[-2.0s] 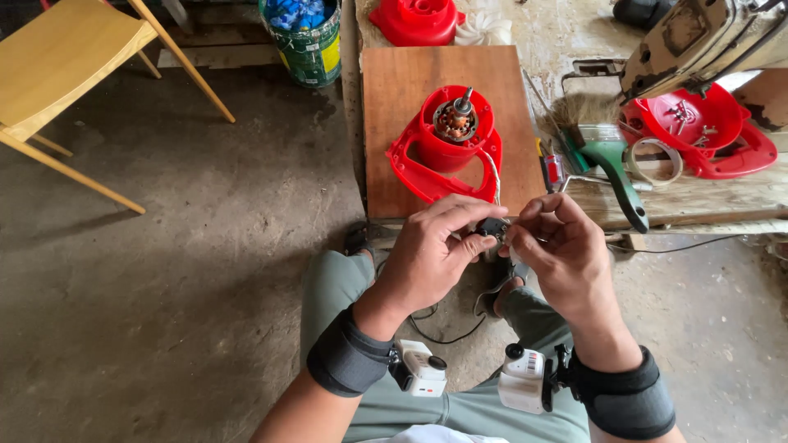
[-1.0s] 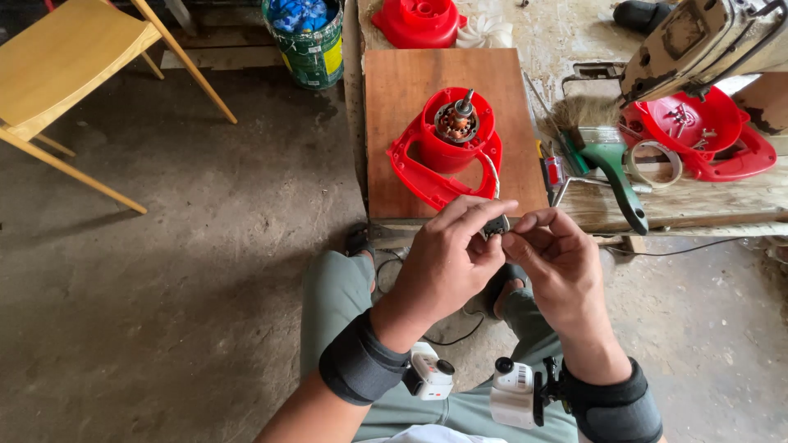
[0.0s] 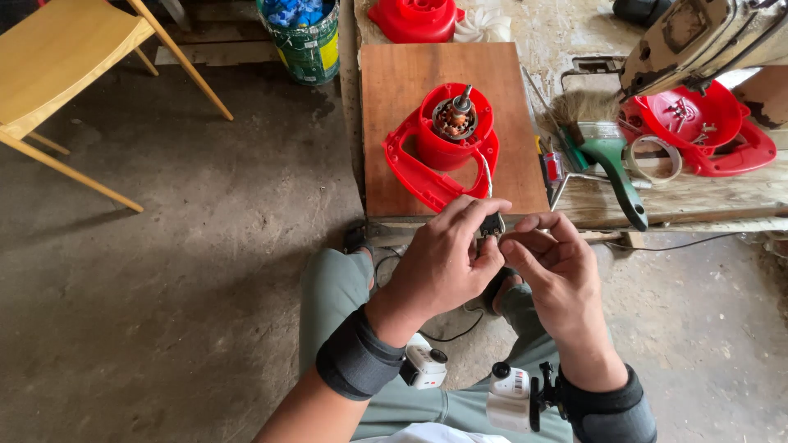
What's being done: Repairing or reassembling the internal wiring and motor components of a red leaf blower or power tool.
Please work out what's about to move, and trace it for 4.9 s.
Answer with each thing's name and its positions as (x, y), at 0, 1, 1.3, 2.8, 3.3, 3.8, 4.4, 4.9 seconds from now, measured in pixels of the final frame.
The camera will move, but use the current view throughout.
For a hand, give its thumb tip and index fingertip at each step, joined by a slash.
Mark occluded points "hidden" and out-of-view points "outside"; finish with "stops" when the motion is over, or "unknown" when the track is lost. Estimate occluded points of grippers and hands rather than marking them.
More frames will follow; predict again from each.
left hand: (492, 243)/(506, 203) (509, 245)/(503, 202) (506, 242)/(507, 204) (511, 241)/(514, 230) (511, 236)/(506, 230) (516, 238)/(511, 230) (524, 236)/(518, 228) (488, 238)/(497, 209)
right hand: (512, 245)/(522, 230) (513, 246)/(520, 233) (517, 248)/(521, 236) (519, 247)/(520, 236) (521, 249)/(524, 237) (526, 248)/(529, 242) (527, 245)/(532, 242) (535, 242)/(542, 239)

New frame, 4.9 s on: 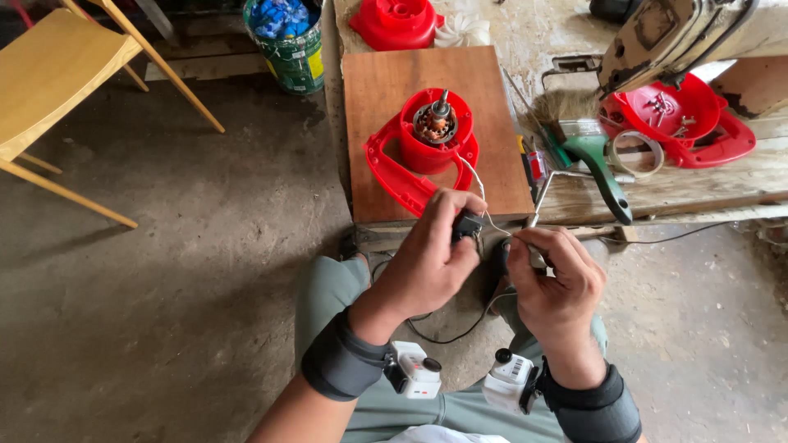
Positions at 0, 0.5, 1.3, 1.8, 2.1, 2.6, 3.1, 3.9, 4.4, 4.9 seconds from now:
black trigger switch: (467, 225) (473, 234) (474, 235) (474, 235) (472, 230) (474, 234) (464, 227) (466, 230) (455, 225) (455, 213)
black power cord: (465, 333) (461, 330) (459, 329) (459, 331) (459, 331) (459, 333) (459, 330) (458, 331) (452, 322) (452, 322)
left hand: (468, 238)/(475, 209) (476, 249)/(474, 217) (477, 252)/(475, 219) (478, 252)/(474, 218) (477, 246)/(470, 214) (482, 251)/(474, 218) (470, 236)/(474, 201) (474, 242)/(477, 210) (462, 236)/(467, 207) (463, 226)/(459, 193)
right hand: (516, 240)/(523, 235) (506, 239)/(511, 233) (497, 238)/(503, 234) (496, 240)/(500, 231) (496, 238)/(494, 224) (498, 241)/(497, 232) (498, 246)/(498, 228) (487, 254)/(495, 240) (547, 230)/(550, 221) (534, 161)/(554, 162)

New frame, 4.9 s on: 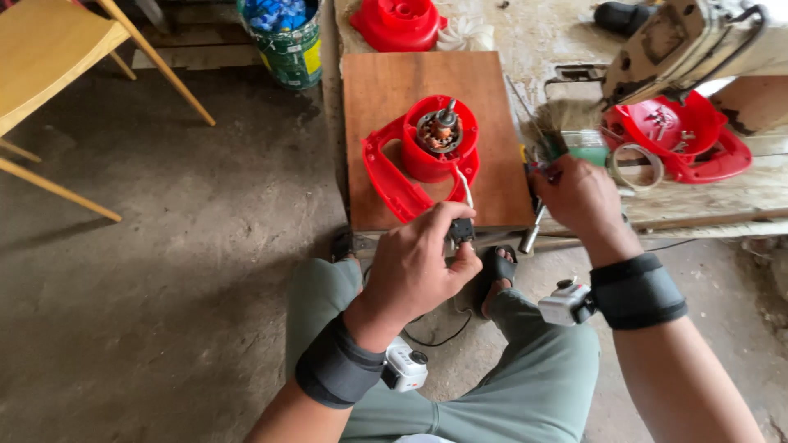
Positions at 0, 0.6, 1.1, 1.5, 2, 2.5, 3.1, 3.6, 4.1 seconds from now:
black trigger switch: (462, 230) (462, 233) (466, 236) (467, 238) (470, 239) (472, 239) (477, 243) stops
red-handled screwdriver: (548, 170) (541, 175) (510, 251) (500, 252) (495, 253) (490, 258) (494, 255) (497, 252) (490, 264)
left hand: (468, 243)/(466, 211) (468, 245)/(469, 213) (470, 248)/(471, 219) (469, 249)/(471, 220) (471, 246)/(472, 221) (475, 248)/(476, 220) (481, 251)/(481, 225) (485, 253)/(485, 222) (490, 253)/(483, 222)
right hand: (534, 176)/(553, 178) (534, 184)/(551, 178) (537, 264)/(525, 223) (524, 271)/(502, 237) (506, 270)/(497, 237) (498, 267)/(487, 234) (481, 256)/(498, 237) (490, 264)/(513, 246) (494, 272)/(509, 251)

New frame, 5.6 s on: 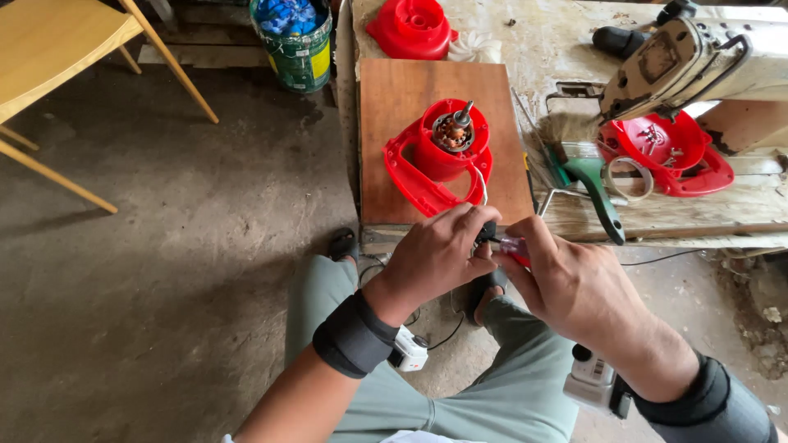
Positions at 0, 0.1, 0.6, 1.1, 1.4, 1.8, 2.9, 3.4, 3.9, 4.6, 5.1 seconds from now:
black trigger switch: (485, 233) (486, 234) (497, 233) (495, 228) (495, 227) (490, 226) (476, 223) (481, 231) (514, 206) (492, 201) (492, 197)
red blower housing with motor: (441, 156) (441, 156) (441, 156) (441, 156) (441, 156) (441, 156) (441, 156) (441, 156) (441, 156) (450, 164) (458, 159)
red-handled screwdriver: (512, 249) (511, 252) (509, 255) (517, 253) (521, 252) (522, 256) (511, 249) (510, 243) (544, 220) (528, 203) (524, 208)
left hand: (492, 256)/(493, 214) (498, 259)/(495, 213) (499, 257)/(495, 218) (505, 256)/(499, 217) (492, 234)/(499, 210) (497, 238)/(504, 219) (475, 233)/(481, 208) (469, 240)/(487, 216) (436, 230)/(436, 202) (457, 232)/(459, 213) (487, 224)/(482, 180)
right hand: (500, 267)/(518, 246) (501, 267)/(516, 243) (505, 270)/(520, 246) (503, 261)/(524, 237) (509, 265)/(522, 240) (508, 267)/(521, 243) (482, 244)/(486, 241) (485, 242)/(486, 226) (520, 223)/(527, 230) (500, 207)/(503, 201) (494, 207)/(494, 199)

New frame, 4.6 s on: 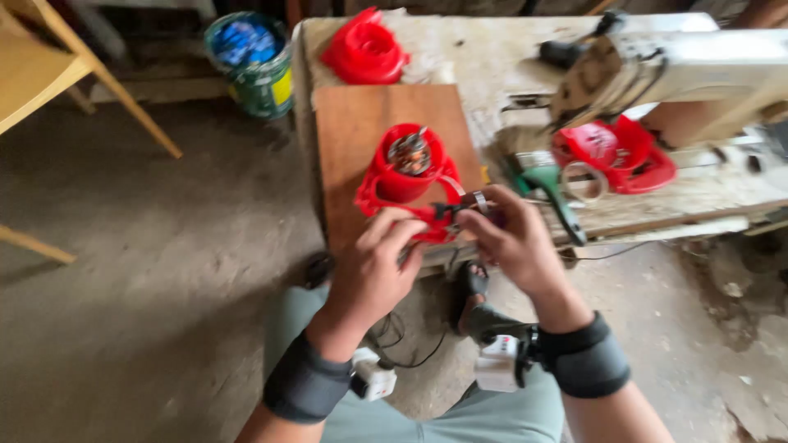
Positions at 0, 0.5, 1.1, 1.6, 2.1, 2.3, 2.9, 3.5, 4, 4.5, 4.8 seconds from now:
black trigger switch: (453, 210) (450, 207) (470, 210) (456, 188) (480, 171) (465, 182) (459, 191) (459, 192) (464, 178) (467, 177) (453, 176)
red blower housing with motor: (408, 180) (413, 175) (412, 177) (412, 168) (420, 166) stops
red-handled screwdriver: (486, 209) (482, 214) (506, 219) (494, 194) (519, 174) (503, 182) (497, 192) (498, 197) (498, 197) (499, 194) (483, 197)
black power cord: (441, 341) (441, 341) (441, 341) (441, 341) (441, 341) (441, 341) (441, 341) (441, 341) (441, 341) (435, 335) (422, 343)
left hand: (421, 245)/(420, 227) (449, 235)/(438, 193) (404, 232)/(404, 215) (430, 228)/(425, 219) (450, 215)/(447, 202) (455, 214)/(452, 172) (442, 197)/(456, 176) (435, 190)/(457, 172) (443, 197)/(439, 190) (446, 219)/(438, 214) (425, 215)/(415, 211)
right hand: (460, 215)/(463, 209) (454, 217)/(454, 209) (482, 221)/(481, 204) (470, 195)/(467, 183) (495, 177)/(492, 162) (479, 185)/(477, 173) (472, 194)/(467, 188) (471, 206)/(473, 199) (466, 201)/(480, 193) (468, 194)/(481, 194) (454, 198)/(472, 196)

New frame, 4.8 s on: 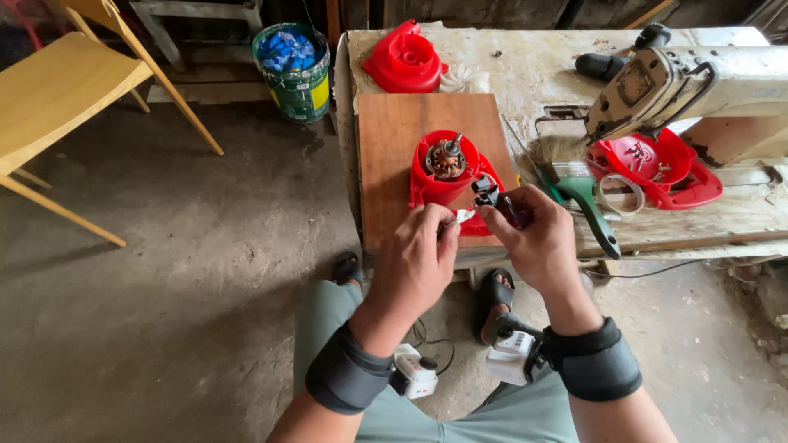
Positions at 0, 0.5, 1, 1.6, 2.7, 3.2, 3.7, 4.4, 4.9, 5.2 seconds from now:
black trigger switch: (485, 191) (481, 199) (480, 209) (482, 216) (481, 203) (480, 217) (475, 220) (477, 229) stops
red-handled screwdriver: (513, 213) (500, 224) (521, 224) (501, 218) (505, 212) (496, 231) (496, 233) stops
black power cord: (447, 349) (410, 321) (391, 310) (392, 297) (396, 323) (447, 324) (479, 313) (507, 315) (492, 307) (496, 298)
left hand: (457, 226)/(447, 221) (415, 219)/(415, 207) (424, 229)/(432, 212) (425, 232)/(445, 210) (441, 219)/(441, 204) (478, 232)/(483, 197) (472, 232)/(464, 223) (474, 259)/(480, 207) (478, 249)/(474, 224) (476, 248)/(480, 214)
right hand: (485, 212)/(502, 211) (468, 215)/(496, 216) (491, 220)/(502, 215) (475, 233)/(487, 208) (489, 205)/(489, 211) (483, 225)/(486, 226) (479, 230)/(487, 226) (481, 235)/(487, 236) stops

